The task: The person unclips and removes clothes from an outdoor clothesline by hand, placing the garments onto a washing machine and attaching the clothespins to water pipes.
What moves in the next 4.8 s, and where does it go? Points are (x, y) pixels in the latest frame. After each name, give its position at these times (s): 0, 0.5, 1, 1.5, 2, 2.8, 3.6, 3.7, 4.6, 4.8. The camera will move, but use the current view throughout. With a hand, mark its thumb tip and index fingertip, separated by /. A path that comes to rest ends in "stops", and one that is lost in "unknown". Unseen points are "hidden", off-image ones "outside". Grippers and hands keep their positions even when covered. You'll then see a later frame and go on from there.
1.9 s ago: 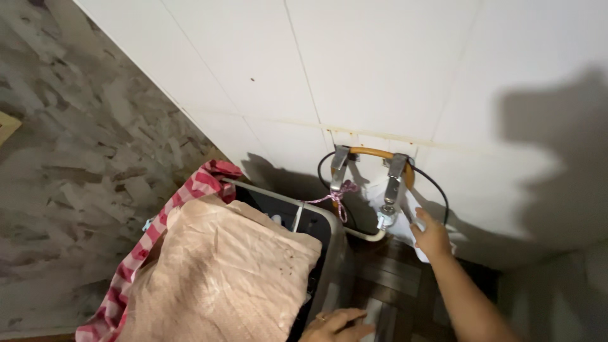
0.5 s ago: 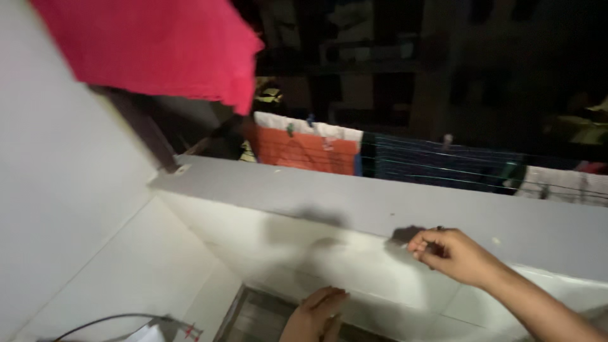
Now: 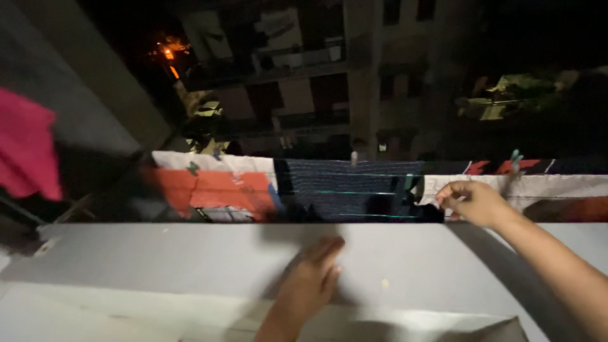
green clothespin: (409, 181) (403, 182) (398, 182) (394, 182) (392, 197) (398, 163) (258, 224) (217, 250) outside outside
left hand: (339, 268)/(341, 242) (372, 216)/(356, 188) (371, 212)/(359, 188) (373, 214)/(358, 190) (372, 210)/(357, 188) (371, 212)/(356, 189) (207, 322)/(191, 302) outside outside outside
right hand: (441, 202)/(439, 200) (419, 165)/(421, 163) (406, 176)/(418, 182) (392, 178)/(398, 175) (374, 187)/(395, 191) (391, 158)/(390, 160) (256, 232)/(244, 219) (213, 266)/(200, 248) outside outside

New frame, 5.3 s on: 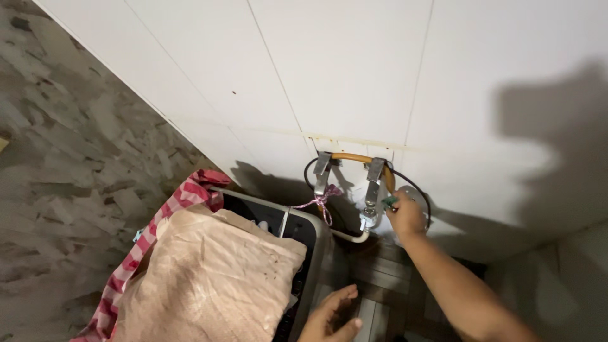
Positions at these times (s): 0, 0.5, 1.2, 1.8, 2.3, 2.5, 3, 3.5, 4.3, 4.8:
left hand: (357, 319)/(352, 288) (372, 341)/(376, 312) outside outside unknown
right hand: (387, 210)/(393, 196) (410, 252)/(416, 242) outside unknown

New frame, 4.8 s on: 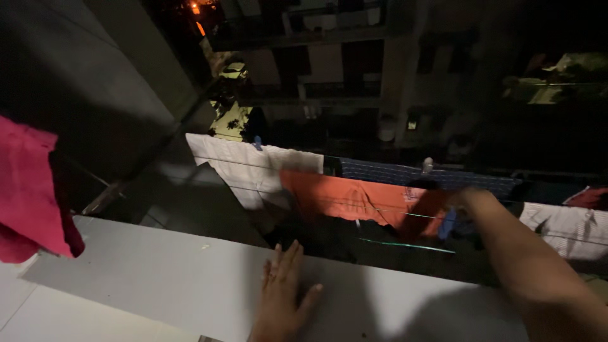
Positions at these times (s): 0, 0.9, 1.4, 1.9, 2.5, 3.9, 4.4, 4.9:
green clothespin: hidden hidden hidden (371, 246) hidden hidden outside outside
coral-orange pants with blue trim: (369, 202) (371, 199) (375, 190) (362, 182) (279, 259) outside hidden outside
left hand: (318, 287)/(297, 246) (315, 287)/(293, 248) (307, 279)/(294, 245) (313, 190)/(346, 180) (192, 262)/(222, 227) outside unknown
right hand: (438, 204)/(445, 197) (451, 185)/(448, 187) (448, 162)/(443, 162) (356, 286)/(352, 258) (302, 226)/(292, 198) outside unknown

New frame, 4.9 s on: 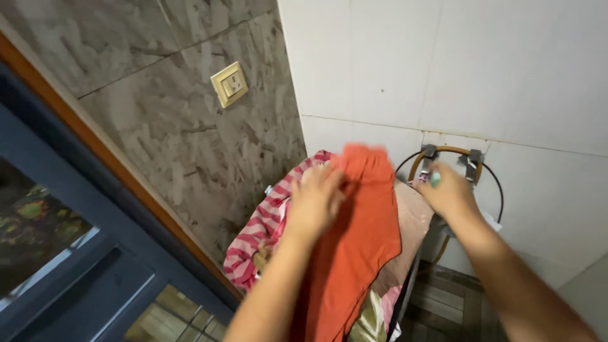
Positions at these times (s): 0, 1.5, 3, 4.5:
green clothespin: (434, 178) (456, 201) hidden hidden
coral-orange pants with blue trim: (351, 242) (336, 200) hidden hidden
left hand: (337, 196)/(337, 171) (431, 246)/(435, 228) (459, 329)/(462, 324) outside
right hand: (414, 184)/(429, 167) (452, 202)/(457, 196) outside unknown

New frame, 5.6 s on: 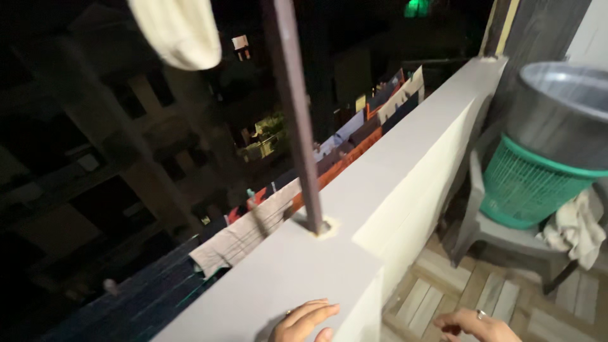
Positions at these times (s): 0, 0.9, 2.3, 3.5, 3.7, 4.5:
rust-orange garment: (337, 168) (337, 168) (308, 180) (298, 161) (294, 166) (283, 173)
pale pink clothespin: hidden (353, 140) (317, 152) (305, 117) (309, 128) (299, 126)
left hand: (328, 327)/(332, 308) (388, 263)/(390, 242) (253, 212)/(250, 210) (219, 177)/(218, 185) (215, 181)/(214, 190) (207, 193)/(204, 201)
right hand: (446, 332)/(440, 319) (475, 255)/(472, 253) (322, 163)/(312, 158) (303, 126)/(305, 125) (303, 144)/(301, 137) (288, 137)/(289, 138)

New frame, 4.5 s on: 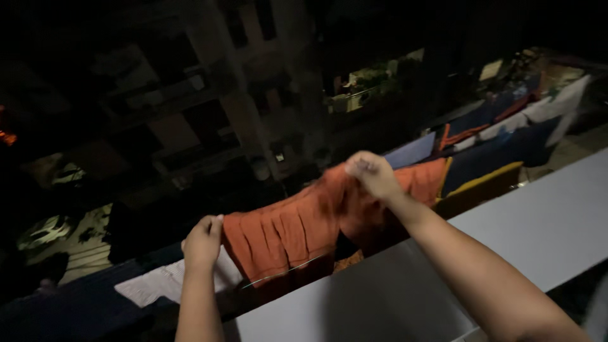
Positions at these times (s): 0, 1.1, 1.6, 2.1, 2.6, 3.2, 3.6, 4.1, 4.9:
rust-orange garment: (323, 219) (477, 94) (462, 149) (465, 241) hidden hidden hidden hidden hidden
pale pink clothespin: (361, 167) hidden (560, 117) outside outside hidden hidden hidden outside
left hand: (221, 216)/(219, 220) (361, 199)/(370, 186) (375, 139)/(372, 127) (526, 305)/(466, 272) unknown
right hand: (347, 166)/(349, 168) outside (499, 142)/(495, 100) (411, 263)/(387, 228) outside unknown

